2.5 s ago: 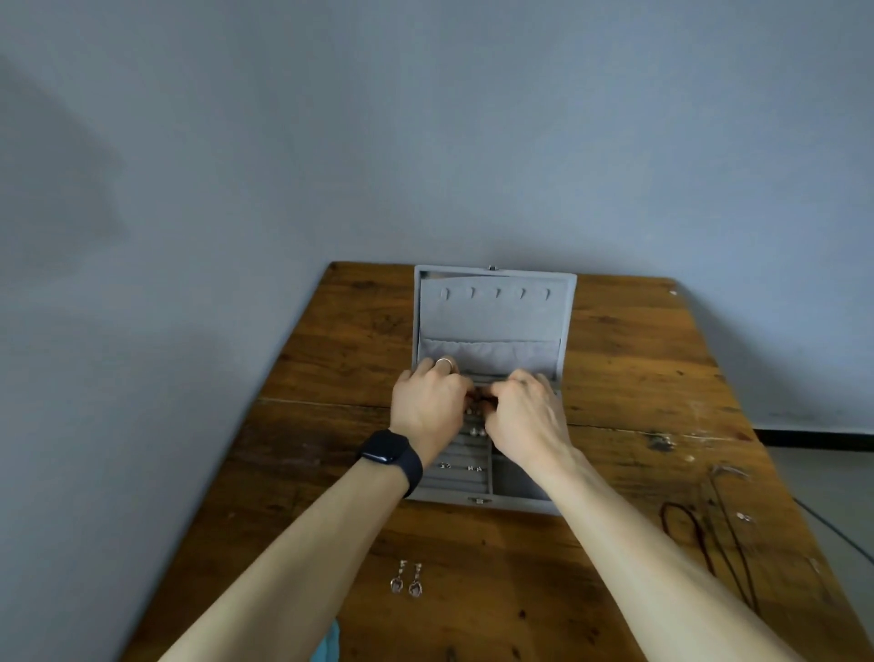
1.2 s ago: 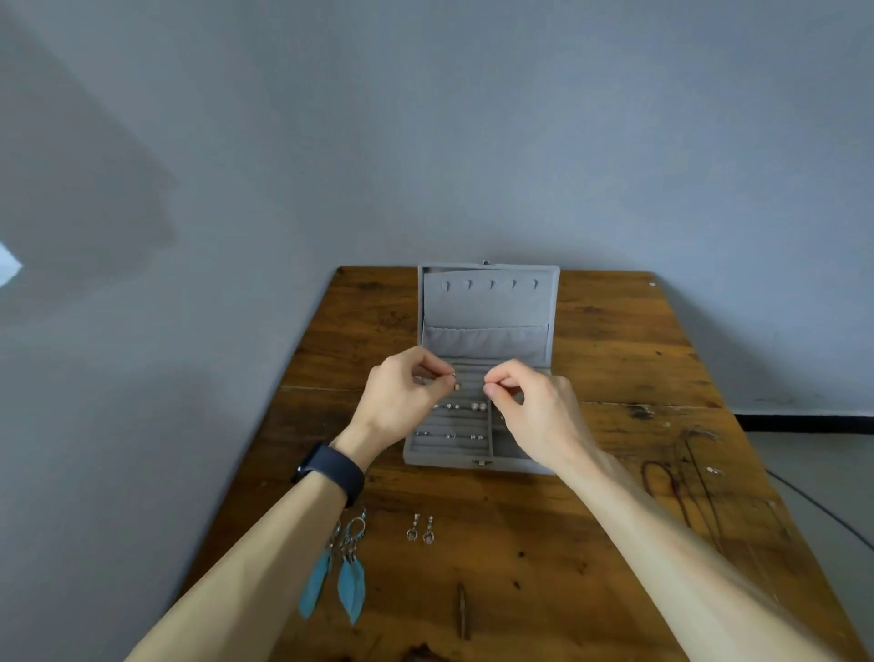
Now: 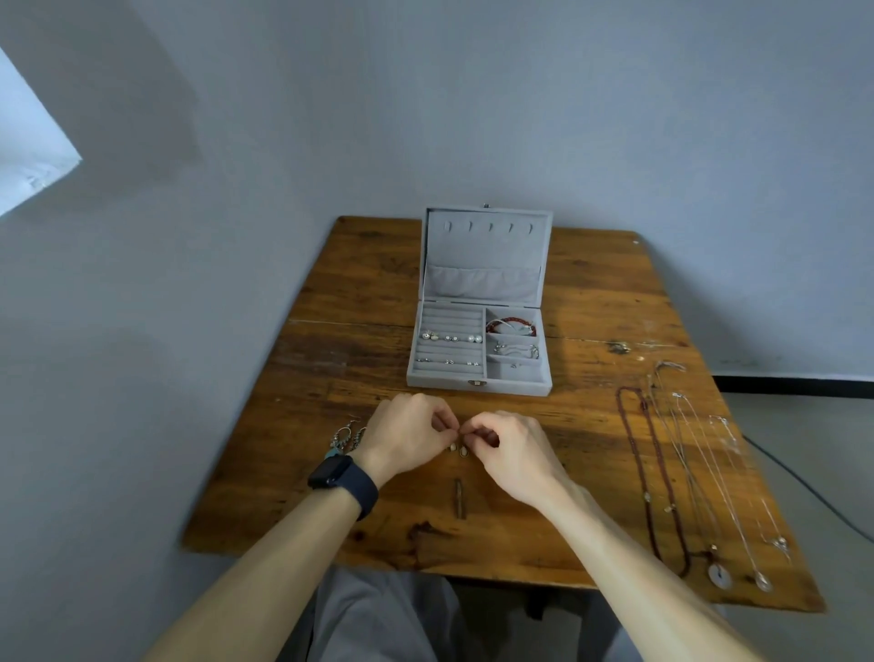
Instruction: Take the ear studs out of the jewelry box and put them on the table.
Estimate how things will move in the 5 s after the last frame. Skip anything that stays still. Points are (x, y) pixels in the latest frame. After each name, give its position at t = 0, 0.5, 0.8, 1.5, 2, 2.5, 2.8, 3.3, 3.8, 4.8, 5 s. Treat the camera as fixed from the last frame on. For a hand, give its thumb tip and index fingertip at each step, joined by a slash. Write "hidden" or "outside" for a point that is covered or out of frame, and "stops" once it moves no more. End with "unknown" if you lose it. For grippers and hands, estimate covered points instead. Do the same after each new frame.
left hand: (456, 429)/(457, 425) (455, 422)/(457, 418) (456, 426)/(455, 412) (459, 434)/(455, 412) (447, 430)/(449, 420) (448, 434)/(453, 422) (440, 418)/(445, 403) (417, 330)/(417, 308) (426, 325)/(434, 318) (487, 424)/(483, 420) (489, 435)/(484, 431)
right hand: (470, 435)/(461, 428) (469, 432)/(461, 421) (472, 437)/(472, 422) (470, 435)/(472, 415) (473, 450)/(469, 437) (471, 447)/(468, 430) (478, 443)/(474, 427) (463, 347)/(462, 332) (435, 331)/(436, 330) (499, 434)/(494, 422) (502, 447)/(497, 440)

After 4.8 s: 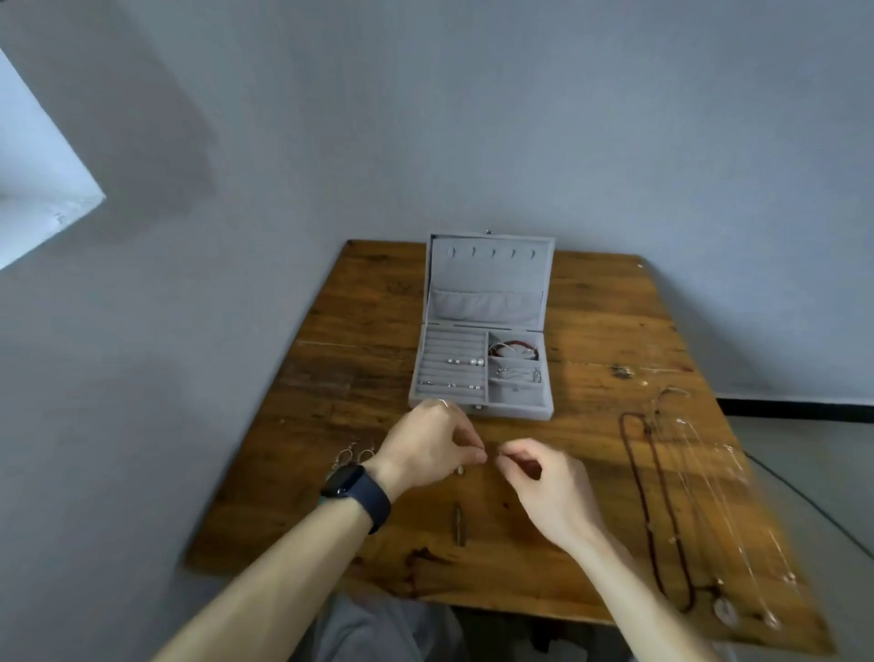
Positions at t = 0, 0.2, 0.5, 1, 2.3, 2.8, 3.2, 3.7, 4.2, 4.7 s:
left hand: (487, 450)/(483, 445) (489, 461)/(484, 456) (492, 463)/(490, 457) (488, 469)/(485, 457) (481, 457)/(482, 435) (433, 379)/(435, 352) (439, 358)/(442, 339) (447, 357)/(453, 347) (439, 360)/(437, 358) (507, 443)/(506, 437)
right hand: (499, 460)/(494, 448) (502, 473)/(497, 466) (499, 468)/(495, 459) (505, 471)/(499, 453) (518, 480)/(510, 453) (505, 389)/(496, 370) (473, 354)/(469, 341) (462, 365)/(460, 360) (466, 352)/(465, 353) (546, 473)/(543, 468)

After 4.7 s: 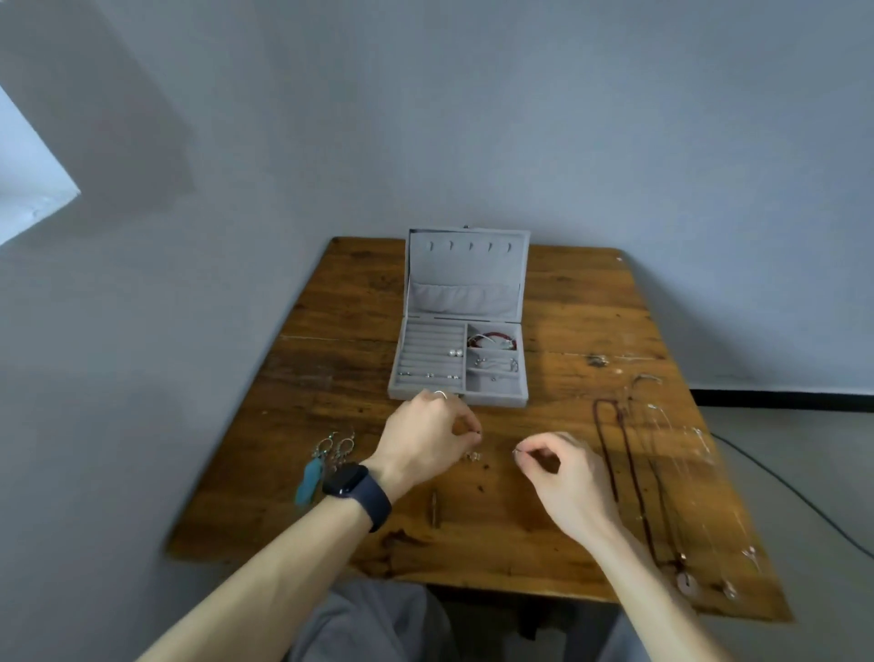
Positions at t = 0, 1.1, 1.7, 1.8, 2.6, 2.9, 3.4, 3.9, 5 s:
white pearl ear stud: (452, 352) (452, 352) (452, 352) (452, 352) (452, 352) (452, 352) hidden hidden (545, 459)
white pearl ear stud: (459, 352) (459, 352) (459, 352) (459, 352) (459, 352) (459, 352) hidden hidden (550, 461)
left hand: (480, 427)/(479, 422) (510, 457)/(508, 450) (503, 454)/(503, 449) (504, 455)/(504, 450) (429, 372)/(431, 354) (435, 353)/(437, 338) (449, 343)/(452, 337) (471, 374)/(476, 370) (544, 449)/(540, 441)
right hand: (519, 457)/(516, 451) (519, 463)/(516, 455) (519, 463)/(515, 456) (519, 464)/(517, 455) (511, 410)/(503, 399) (474, 363)/(470, 354) (460, 349)/(459, 343) (521, 380)/(518, 373) (560, 452)/(548, 442)

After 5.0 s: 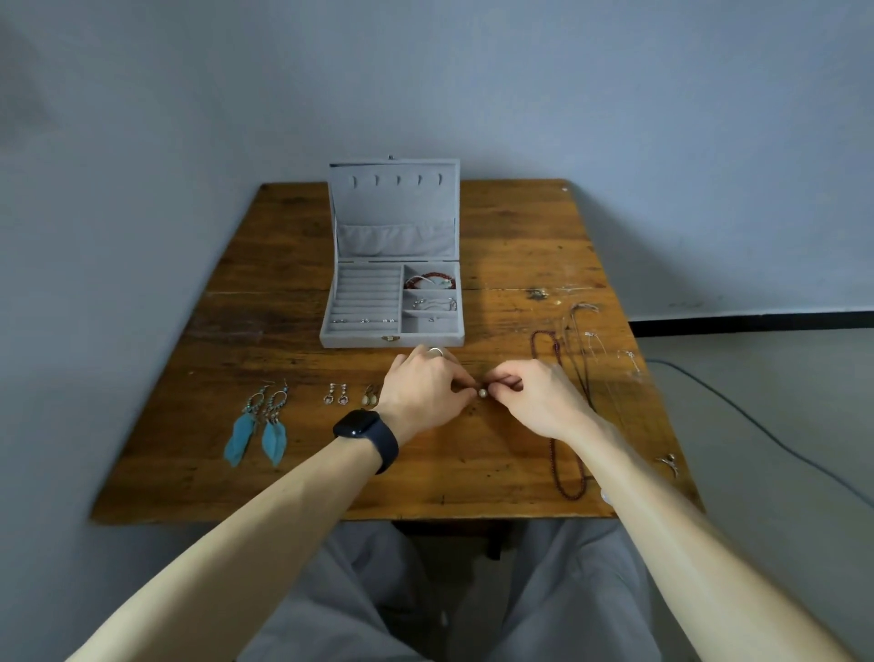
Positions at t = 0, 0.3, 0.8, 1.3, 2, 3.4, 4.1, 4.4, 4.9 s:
left hand: (477, 382)/(475, 375) (466, 386)/(474, 376) (468, 384)/(473, 377) (471, 387)/(477, 377) (459, 385)/(469, 378) (320, 311)/(326, 298) (320, 310)/(325, 299) (331, 312)/(338, 304) (340, 315)/(338, 317)
right hand: (493, 383)/(483, 376) (492, 391)/(484, 376) (490, 398)/(486, 387) (486, 408)/(483, 386) (489, 414)/(485, 388) (346, 314)/(345, 303) (349, 318)/(348, 306) (355, 310)/(357, 303) (423, 324)/(425, 323)

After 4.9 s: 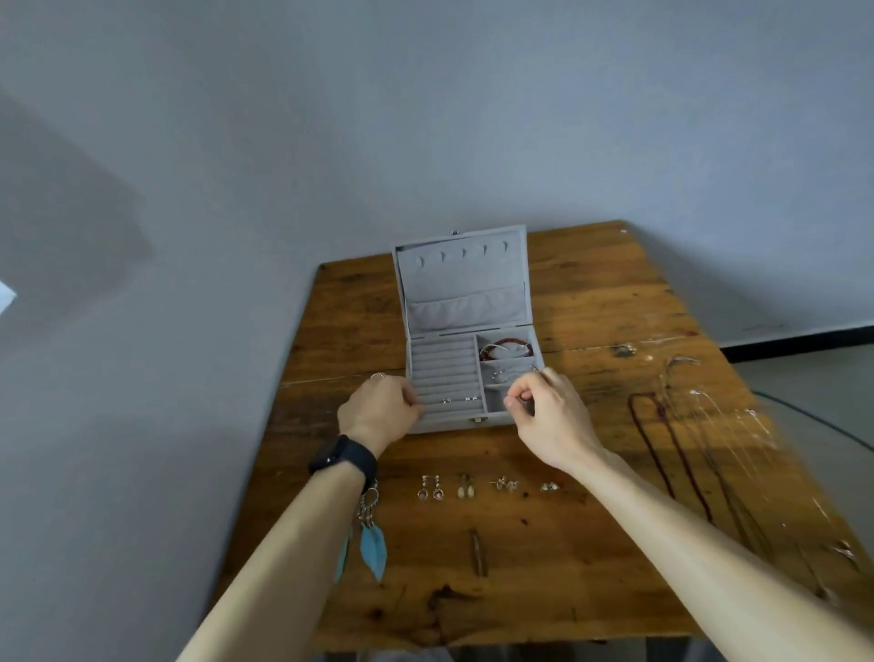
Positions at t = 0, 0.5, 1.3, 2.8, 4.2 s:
tiny silver ear stud: (508, 397) (521, 398) (443, 545) stops
left hand: (422, 400)/(420, 401) (415, 396)/(412, 398) (422, 544)/(425, 538) (405, 518)/(408, 494) (435, 396)/(439, 384)
right hand: (510, 401)/(512, 400) (525, 399)/(528, 399) (444, 542)/(445, 534) (464, 563)/(455, 541) (451, 399)/(450, 386)

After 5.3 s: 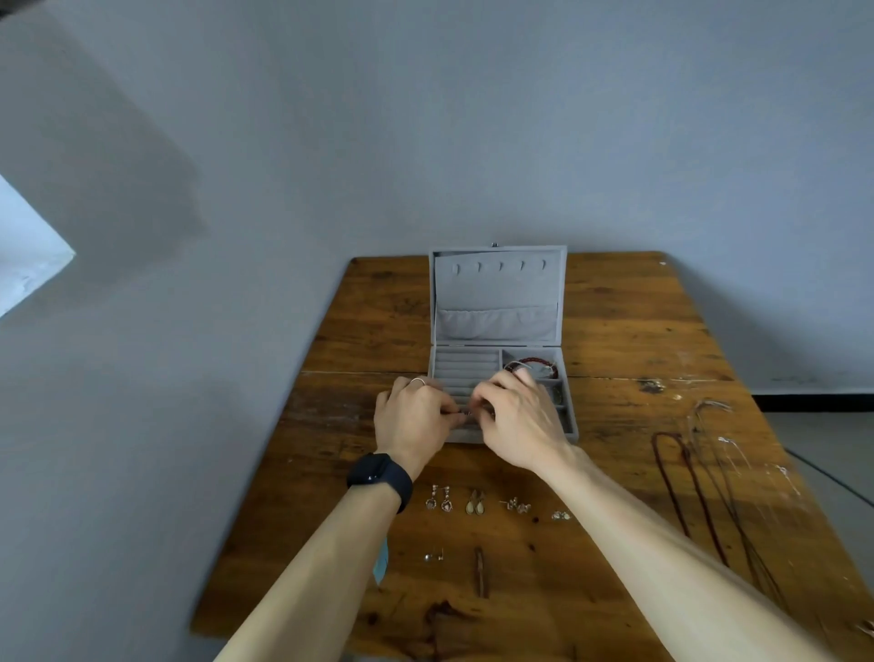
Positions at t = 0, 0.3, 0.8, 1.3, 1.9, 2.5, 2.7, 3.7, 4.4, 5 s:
small crystal ear stud: hidden (462, 416) (464, 413) (466, 409) (474, 555) (465, 565) stops
small crystal ear stud: hidden (495, 399) (542, 443) (570, 462) (511, 568) (481, 571) stops
left hand: (463, 409)/(456, 408) (464, 408)/(460, 396) (466, 408)/(458, 400) (465, 406)/(460, 406) (468, 545)/(472, 543) (460, 562)/(457, 555) (462, 567)/(459, 555) (462, 562)/(463, 550) (452, 539)/(454, 518) (473, 411)/(476, 390)
right hand: (478, 408)/(474, 401) (499, 399)/(498, 397) (559, 429)/(553, 432) (585, 461)/(574, 450) (513, 567)/(509, 557) (482, 570)/(478, 560) (486, 577)/(490, 552) (482, 569)/(481, 551) (496, 579)/(489, 548) (513, 418)/(508, 402)

